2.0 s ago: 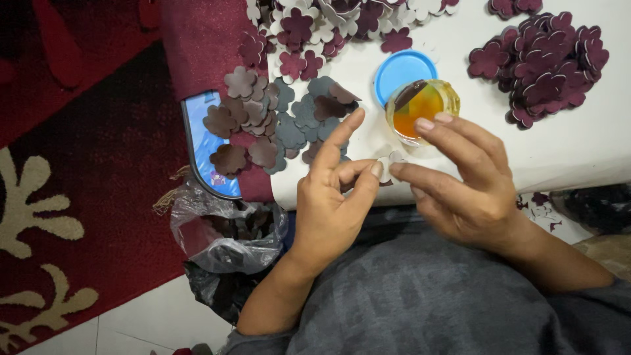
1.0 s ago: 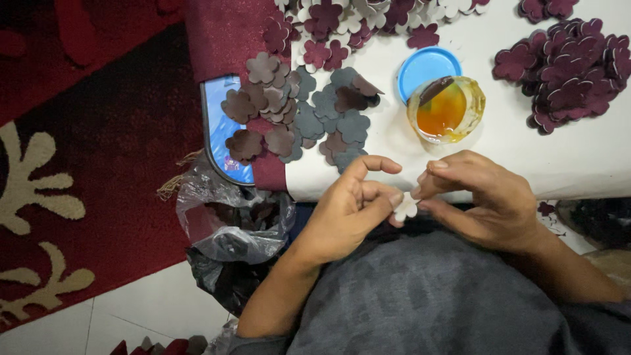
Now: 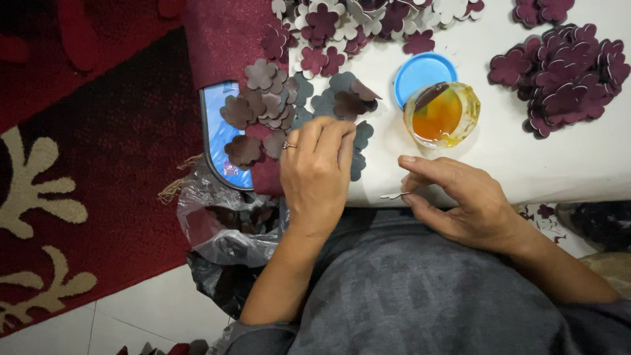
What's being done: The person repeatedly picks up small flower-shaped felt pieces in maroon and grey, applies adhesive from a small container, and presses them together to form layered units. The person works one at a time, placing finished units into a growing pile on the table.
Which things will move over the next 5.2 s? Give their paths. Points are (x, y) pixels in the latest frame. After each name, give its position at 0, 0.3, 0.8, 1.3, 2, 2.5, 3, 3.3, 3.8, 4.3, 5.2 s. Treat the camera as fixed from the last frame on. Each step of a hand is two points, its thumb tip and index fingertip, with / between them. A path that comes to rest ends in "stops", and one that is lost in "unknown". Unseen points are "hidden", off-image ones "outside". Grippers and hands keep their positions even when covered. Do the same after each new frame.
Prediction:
small maroon flower with white back: (393, 196) (412, 192) (445, 189) (442, 187) (447, 157) (458, 135) (463, 127) (462, 123) (473, 113) (476, 104) (480, 96)
brown flower with grey back: (361, 133) (385, 136) (408, 155) (411, 160) (434, 154) (450, 131) (459, 123) (459, 118) (468, 108) (472, 100) (476, 94)
left hand: (351, 133)/(348, 124) (370, 155)/(394, 153) (390, 164)/(387, 156) (401, 164)/(388, 127) (421, 141)/(410, 98) (432, 114)/(417, 71) (451, 114)/(415, 65) (455, 124)/(414, 62) (466, 109)/(417, 46) (472, 109)/(418, 45) (476, 99)/(427, 32)
right hand: (410, 199)/(406, 157) (431, 196)/(433, 151) (472, 193)/(484, 133) (466, 187)/(478, 127) (470, 153)/(477, 90) (481, 134)/(489, 67) (483, 127)/(492, 59) (485, 125)/(497, 55) (500, 113)/(510, 43) (505, 99)/(514, 33) (517, 92)/(519, 29)

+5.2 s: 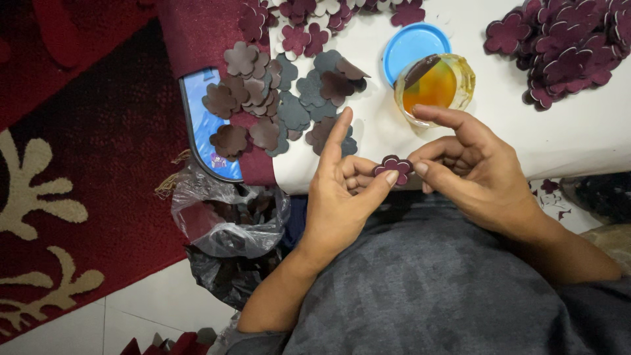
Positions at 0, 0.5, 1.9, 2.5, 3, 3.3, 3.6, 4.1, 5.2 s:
small maroon flower with white back: hidden hidden hidden (416, 27) (424, 121) (450, 140) (463, 155) (469, 166) (463, 199)
left hand: (389, 176)/(346, 114) (391, 178)/(350, 112) outside (417, 37)/(427, 5) (413, 135)/(394, 73) (428, 153)/(396, 74) (442, 170)/(409, 81) (446, 176)/(404, 84) (354, 169)/(350, 154)
right hand: (421, 169)/(420, 111) (414, 172)/(415, 111) (545, 88)/(597, 22) (475, 128)/(524, 46) (488, 176)/(527, 106) (533, 206)/(533, 159) (507, 185)/(487, 164) (508, 190)/(488, 175) (486, 197)/(517, 149)

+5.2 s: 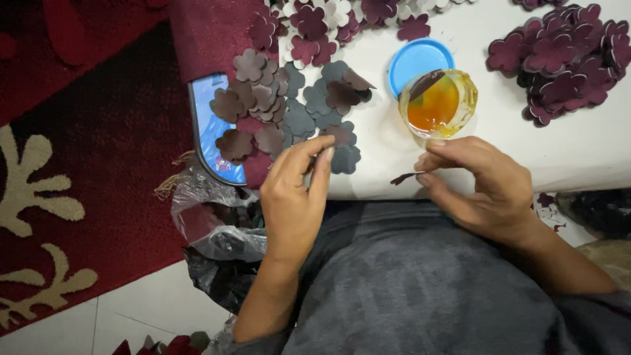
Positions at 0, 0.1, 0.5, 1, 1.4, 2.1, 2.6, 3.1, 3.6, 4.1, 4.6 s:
small maroon flower with white back: (404, 177) (397, 184) (384, 197) (396, 199) (398, 201) (405, 173) (399, 169) (397, 168) (398, 167) (398, 164) (392, 159)
brown flower with grey back: hidden hidden hidden (363, 161) (372, 166) (389, 167) (392, 170) (393, 170) (394, 166) (387, 162) (388, 158)
left hand: (328, 154)/(326, 143) (336, 160)/(329, 145) (345, 172)/(339, 155) (351, 174)/(339, 149) (363, 174)/(331, 127) (363, 162)/(364, 123) (372, 169)/(356, 121) (373, 167)/(353, 118) (374, 167)/(347, 119) (366, 162)/(336, 114) (367, 161)/(336, 115)
right hand: (424, 177)/(434, 140) (417, 185)/(419, 146) (400, 196)/(392, 160) (413, 195)/(416, 154) (418, 197)/(425, 147) (428, 168)/(440, 115) (422, 165)/(436, 111) (416, 166)/(433, 112) (416, 166)/(438, 108) (420, 162)/(450, 100) (412, 155)/(442, 101)

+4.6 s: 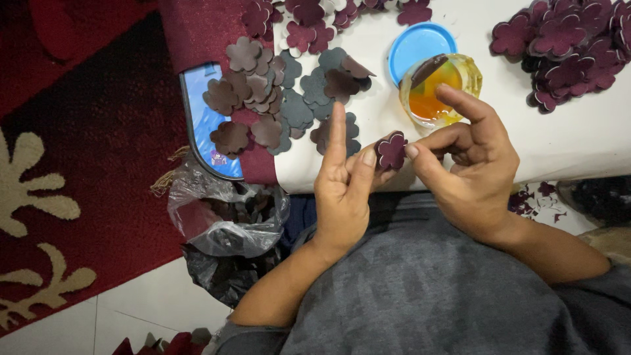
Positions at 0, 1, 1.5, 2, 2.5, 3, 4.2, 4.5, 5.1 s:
small maroon flower with white back: (392, 152) (383, 154) (385, 163) (392, 167) (411, 165) (409, 161) (408, 152) (408, 153) (418, 146)
brown flower with grey back: (388, 151) (383, 152) (385, 161) (391, 165) (409, 165) (407, 160) (407, 150) (407, 151) (417, 146)
left hand: (367, 154)/(335, 106) (376, 158)/(323, 111) (381, 164)/(329, 115) (387, 173)/(321, 116) (410, 197)/(333, 111) (400, 173)/(336, 106) (399, 152)/(324, 92) (397, 154)/(329, 94) (372, 141)/(327, 93)
right hand: (413, 148)/(445, 91) (421, 153)/(454, 88) (403, 168)/(426, 101) (408, 170)/(428, 101) (426, 156)/(445, 92) (424, 154)/(449, 89) (422, 147)/(449, 86) (420, 148)/(447, 88) (433, 137)/(459, 77)

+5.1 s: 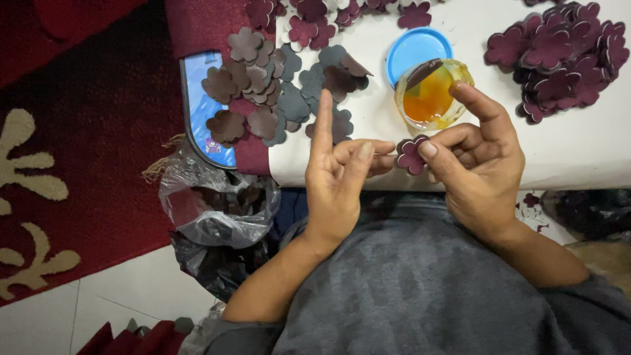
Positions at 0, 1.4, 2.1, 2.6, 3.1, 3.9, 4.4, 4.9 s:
small maroon flower with white back: (413, 155) (382, 149) (376, 153) (377, 150) (426, 117) hidden hidden hidden
brown flower with grey back: (412, 155) (381, 148) (376, 151) (376, 150) (426, 117) hidden hidden hidden
small maroon flower with white back: hidden hidden hidden hidden hidden hidden (321, 47) (309, 125)
left hand: (367, 148)/(324, 96) (379, 153)/(350, 92) (375, 157)/(343, 95) (373, 152)/(338, 95) (345, 140)/(318, 95) (324, 58)/(318, 38) (324, 50)/(320, 40) (315, 129)/(314, 110)
right hand: (429, 147)/(458, 88) (403, 148)/(425, 86) (391, 158)/(413, 96) (393, 159)/(415, 94) (428, 120)/(475, 63) (394, 129)/(398, 109) (352, 146)/(362, 117) (359, 166)/(372, 132)

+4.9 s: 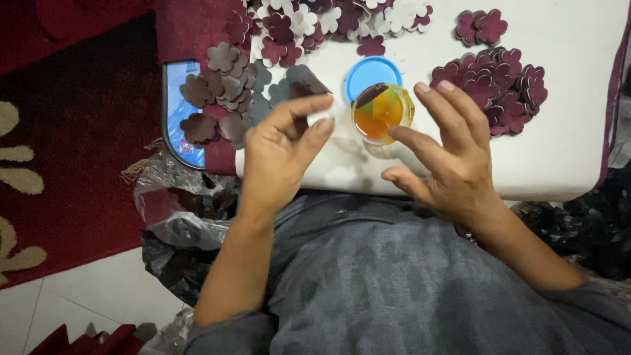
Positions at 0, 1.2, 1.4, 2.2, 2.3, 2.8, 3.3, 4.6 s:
small maroon flower with white back: (321, 118) (380, 176) (380, 177) (390, 191) (391, 192) (392, 177) (379, 183) (345, 203)
left hand: (329, 124)/(328, 100) (365, 175)/(345, 117) (362, 174)/(340, 117) (373, 183)/(354, 124) (376, 184)/(357, 126) (310, 153)/(297, 136) (310, 162)/(294, 144) (319, 137)/(299, 117)
right hand: (380, 173)/(398, 132) (404, 185)/(386, 176) (403, 186)/(385, 180) (409, 185)/(425, 145) (405, 190)/(422, 143) (409, 176)/(425, 137) (396, 180)/(407, 143) (357, 200)/(349, 170)

